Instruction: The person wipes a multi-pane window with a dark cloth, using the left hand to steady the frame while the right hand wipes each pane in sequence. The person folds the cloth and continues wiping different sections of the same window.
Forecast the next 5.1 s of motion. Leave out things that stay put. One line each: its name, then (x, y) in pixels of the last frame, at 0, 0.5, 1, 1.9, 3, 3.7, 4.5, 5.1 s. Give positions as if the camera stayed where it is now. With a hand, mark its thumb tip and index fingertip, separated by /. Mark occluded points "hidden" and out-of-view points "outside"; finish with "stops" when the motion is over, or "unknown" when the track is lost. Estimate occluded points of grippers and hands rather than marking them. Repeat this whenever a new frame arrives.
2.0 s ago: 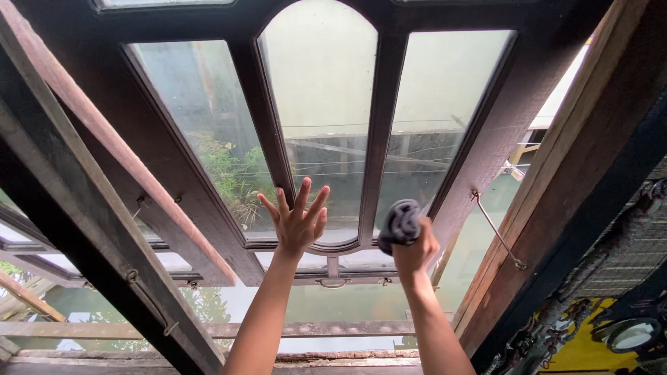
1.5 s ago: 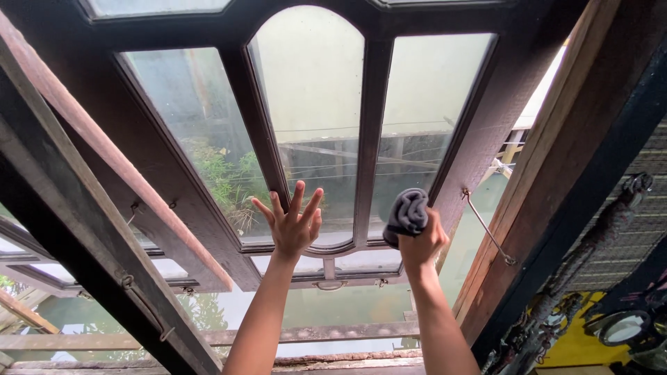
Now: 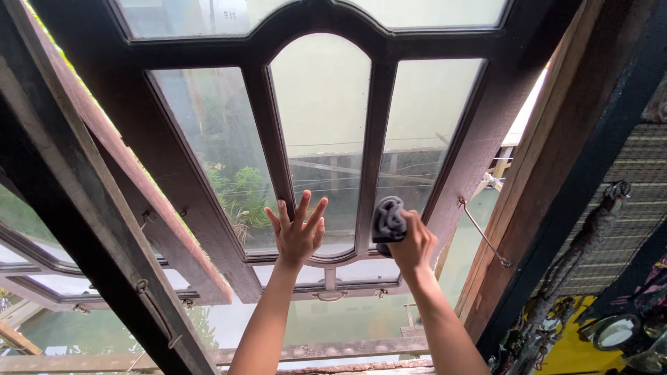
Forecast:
dark gray cloth: (389, 223) (383, 209) (387, 176) (417, 104) (448, 102) (450, 98) (404, 106) (456, 102)
left hand: (320, 219)/(328, 201) (318, 218)/(327, 200) (320, 161)/(333, 136) (321, 159)/(336, 135) stops
right hand: (392, 219)/(398, 220) (388, 208)/(392, 203) (395, 185)/(402, 175) (418, 113)/(436, 85) (466, 110)/(471, 87) (462, 109)/(479, 85) (426, 116)/(424, 95) (471, 119)/(483, 91)

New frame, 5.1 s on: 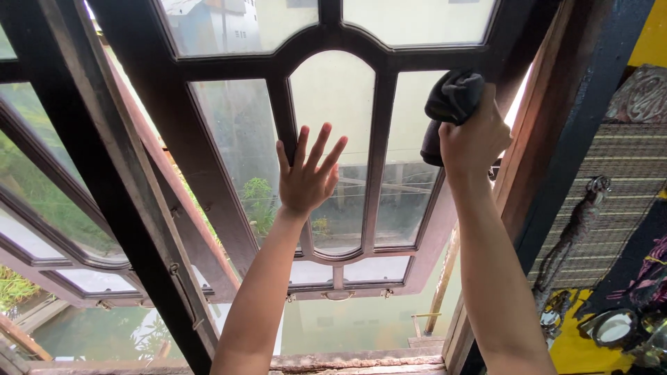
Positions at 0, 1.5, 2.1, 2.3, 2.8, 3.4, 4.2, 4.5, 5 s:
dark gray cloth: (450, 108) (447, 127) (403, 115) (407, 108) (453, 104) (457, 108) (417, 116) (420, 141) (404, 135)
right hand: (464, 122)/(473, 98) (455, 140)/(471, 119) (413, 125)/(422, 104) (416, 114)/(427, 97) (458, 112)/(469, 96) (457, 115)/(473, 97) (422, 125)/(429, 105) (430, 145)/(435, 138) (414, 144)/(418, 127)

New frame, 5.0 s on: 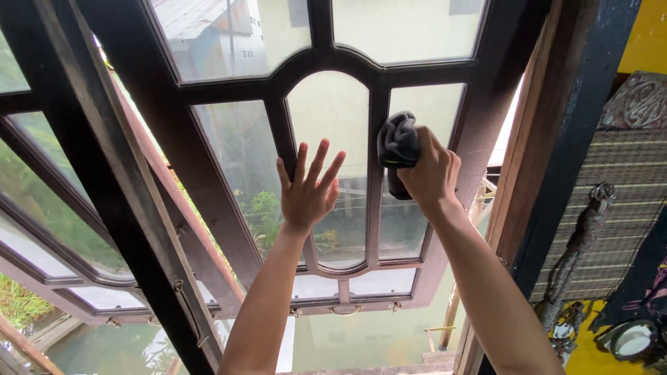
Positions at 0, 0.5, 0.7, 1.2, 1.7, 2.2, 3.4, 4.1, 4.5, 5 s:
dark gray cloth: (398, 148) (398, 127) (422, 131) (408, 169) (407, 163) (412, 132) (395, 144) (407, 175) (401, 138) (425, 121)
right hand: (409, 157)/(411, 139) (404, 135)/(411, 120) (429, 136)/(436, 125) (417, 175)/(421, 162) (418, 177)/(424, 158) (424, 144)/(427, 122) (407, 152)/(409, 138) (412, 177)/(417, 172) (409, 145)/(413, 138) (434, 132)/(437, 114)

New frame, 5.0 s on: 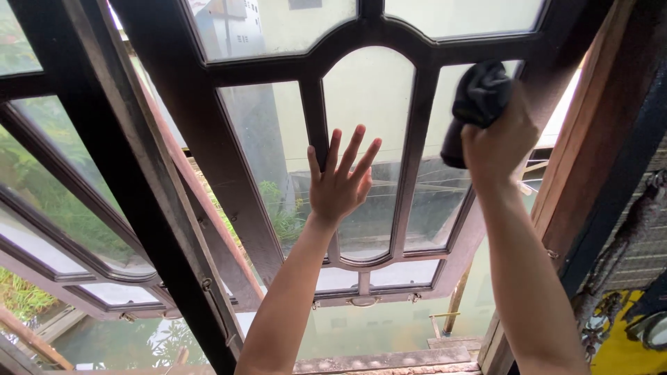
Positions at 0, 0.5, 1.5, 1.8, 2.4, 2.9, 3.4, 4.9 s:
dark gray cloth: (477, 104) (491, 126) (439, 192) (470, 136) (451, 166) (468, 176) (448, 211) (425, 237)
left hand: (367, 164)/(382, 140) (366, 165)/(382, 140) (367, 166)/(386, 141) (367, 166)/(386, 142) (367, 165)/(384, 141) (368, 166)/(385, 141) (367, 166)/(384, 142) (364, 246)/(363, 227)
right hand: (487, 116)/(494, 96) (493, 130)/(511, 116) (448, 192)/(452, 189) (476, 139)/(486, 128) (454, 173)/(466, 161) (470, 173)/(479, 173) (451, 210)/(461, 210) (431, 229)/(432, 233)

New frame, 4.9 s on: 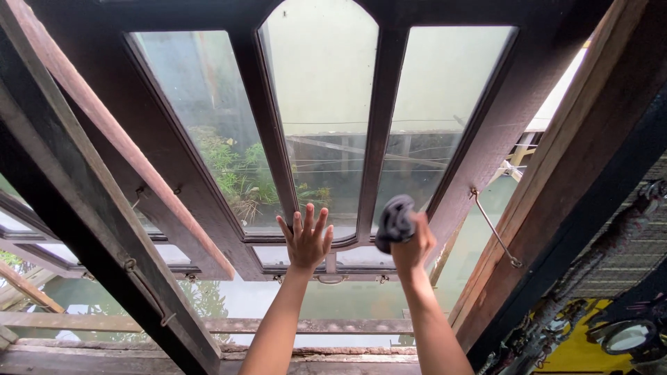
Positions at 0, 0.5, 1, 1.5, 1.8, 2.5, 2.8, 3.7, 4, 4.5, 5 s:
dark gray cloth: (395, 223) (410, 221) (408, 241) (401, 250) (388, 258) (360, 294) (374, 293) (386, 300) (383, 302) (378, 308) (379, 310)
left hand: (330, 227)/(329, 207) (330, 227)/(329, 208) (328, 226)/(327, 207) (331, 234)/(326, 208) (324, 243)/(326, 218) (359, 273)/(357, 254) (370, 285)/(366, 277) (372, 280)/(374, 270) (375, 293)/(377, 271) (370, 291)/(367, 282) (372, 291)/(368, 281)
right hand: (402, 215)/(402, 219) (415, 217)/(419, 220) (413, 240)/(417, 236) (406, 252)/(414, 245) (393, 263)/(401, 253) (359, 314)/(365, 301) (379, 306)/(383, 286) (405, 301)/(407, 287) (388, 312)/(394, 291) (378, 320)/(391, 288) (394, 299)/(386, 284)

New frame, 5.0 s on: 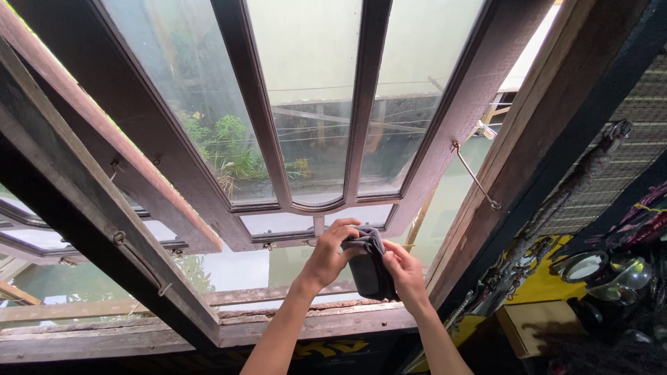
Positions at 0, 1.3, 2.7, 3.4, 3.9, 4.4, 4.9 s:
dark gray cloth: (371, 265) (365, 260) (365, 256) (415, 163) (404, 167) (393, 183) (387, 199)
left hand: (363, 248)/(359, 240) (358, 250)/(340, 243) (369, 236)/(364, 227) (317, 166)/(322, 148) stops
right hand: (384, 253)/(375, 241) (373, 258)/(375, 233) (360, 262)/(365, 249) (400, 162)/(423, 169) (406, 180)/(413, 176) (397, 192)/(404, 191) (394, 208)/(403, 200)

